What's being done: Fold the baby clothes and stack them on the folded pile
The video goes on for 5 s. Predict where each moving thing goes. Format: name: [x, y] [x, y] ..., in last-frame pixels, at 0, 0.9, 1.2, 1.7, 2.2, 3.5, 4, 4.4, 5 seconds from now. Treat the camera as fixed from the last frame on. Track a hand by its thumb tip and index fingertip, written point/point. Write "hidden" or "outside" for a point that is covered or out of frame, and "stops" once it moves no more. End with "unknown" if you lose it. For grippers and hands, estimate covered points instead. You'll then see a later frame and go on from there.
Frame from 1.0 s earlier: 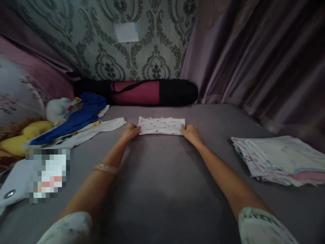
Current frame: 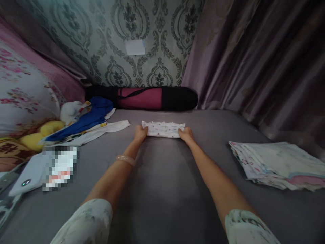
white baby garment with small print: [163, 129] [166, 152] [167, 152] [167, 152] [167, 151] [166, 152] [166, 152] [165, 152] [163, 152]
left hand: [147, 126]/[146, 130] [143, 143]/[140, 142] [140, 141]/[140, 140] [150, 143]/[149, 139] [167, 151]/[165, 144] [158, 151]/[155, 141] [153, 151]/[150, 141] [151, 153]/[147, 143] [151, 155]/[149, 145]
right hand: [179, 129]/[181, 131] [190, 145]/[190, 142] [190, 143]/[189, 142] [182, 142]/[179, 141] [172, 142]/[171, 143] [172, 150]/[173, 140] [180, 149]/[181, 140] [181, 152]/[184, 143] [175, 153]/[175, 144]

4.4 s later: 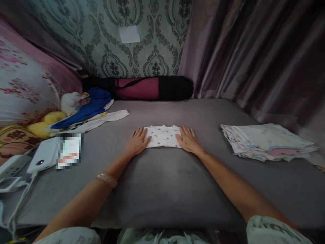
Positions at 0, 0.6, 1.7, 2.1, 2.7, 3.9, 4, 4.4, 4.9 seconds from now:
left hand: [150, 137]/[146, 130] [151, 139]/[149, 131] [142, 137]/[143, 129] [138, 134]/[141, 127] [132, 129]/[136, 126] [150, 139]/[152, 132] [151, 140]/[152, 132] [154, 137]/[154, 132] [158, 136]/[157, 129]
right hand: [177, 135]/[181, 128] [172, 136]/[172, 129] [153, 136]/[156, 128] [150, 134]/[152, 126] [142, 134]/[145, 126] [156, 138]/[155, 130] [156, 138]/[155, 130] [166, 134]/[166, 126] [172, 136]/[171, 129]

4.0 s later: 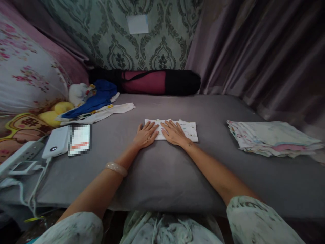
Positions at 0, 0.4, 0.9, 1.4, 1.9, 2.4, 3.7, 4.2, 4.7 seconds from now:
white baby garment with small print: [171, 130] [170, 130] [170, 130] [170, 130] [171, 129] [174, 110] [171, 131] stops
left hand: [158, 132]/[159, 126] [161, 129]/[161, 125] [165, 129]/[164, 122] [155, 123]/[155, 121] [156, 123]/[155, 121] [152, 113]/[154, 112] [171, 138]/[168, 122] [167, 127]/[169, 122] [170, 130]/[169, 123]
right hand: [163, 131]/[161, 123] [173, 127]/[173, 119] [179, 130]/[178, 123] [185, 125]/[183, 122] [187, 124]/[185, 122] [199, 116]/[190, 113] [171, 130]/[169, 122] [174, 127]/[172, 120] [174, 130]/[172, 122]

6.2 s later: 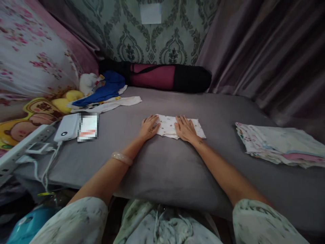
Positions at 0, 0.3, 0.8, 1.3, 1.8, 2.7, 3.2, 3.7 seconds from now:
left hand: [159, 124]/[159, 117] [154, 121]/[157, 115] [149, 119]/[152, 114] [149, 119]/[152, 114] [150, 115]/[153, 113] [171, 125]/[172, 119] [173, 127]/[173, 120] [170, 126]/[168, 119]
right hand: [176, 124]/[176, 117] [175, 123]/[176, 116] [168, 123]/[170, 117] [159, 123]/[162, 116] [152, 123]/[153, 115] [176, 126]/[176, 119] [176, 126]/[176, 119] [184, 126]/[185, 119]

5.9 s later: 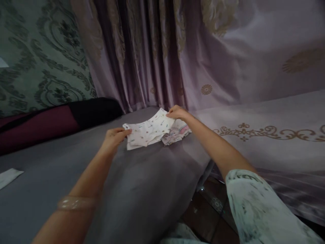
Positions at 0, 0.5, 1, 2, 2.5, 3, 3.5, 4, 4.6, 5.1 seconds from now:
white baby garment with small print: [149, 131] [176, 117] [179, 118] [175, 121] [152, 130] stops
left hand: [132, 130]/[130, 134] [164, 118]/[162, 122] [167, 122]/[164, 127] [171, 128]/[167, 123] [124, 155]/[119, 148] [58, 188]/[50, 183] [57, 189]/[51, 183] outside outside outside
right hand: [167, 115]/[168, 116] [188, 104]/[189, 104] [189, 108]/[189, 108] [179, 112]/[179, 111] unknown

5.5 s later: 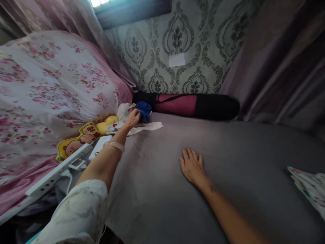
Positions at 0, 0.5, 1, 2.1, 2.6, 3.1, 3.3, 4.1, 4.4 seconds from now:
blue Pepsi T-shirt: [143, 111] [167, 136] [181, 143] [197, 163] [196, 162] [194, 163] [194, 162] [197, 128] [201, 136]
left hand: [140, 113]/[142, 113] [179, 131]/[178, 133] [179, 135]/[187, 130] [198, 144]/[196, 147] [169, 158]/[166, 157] [168, 159]/[168, 162] [166, 148]/[166, 152] [174, 67]/[171, 75] [180, 74]/[178, 79]
right hand: [181, 159]/[183, 150] [185, 151]/[186, 141] [212, 146]/[206, 142] [213, 150]/[210, 153] [214, 150]/[211, 151] [218, 161]/[214, 159] [221, 157]/[219, 157] outside/[298, 73] [307, 68]/[288, 72]

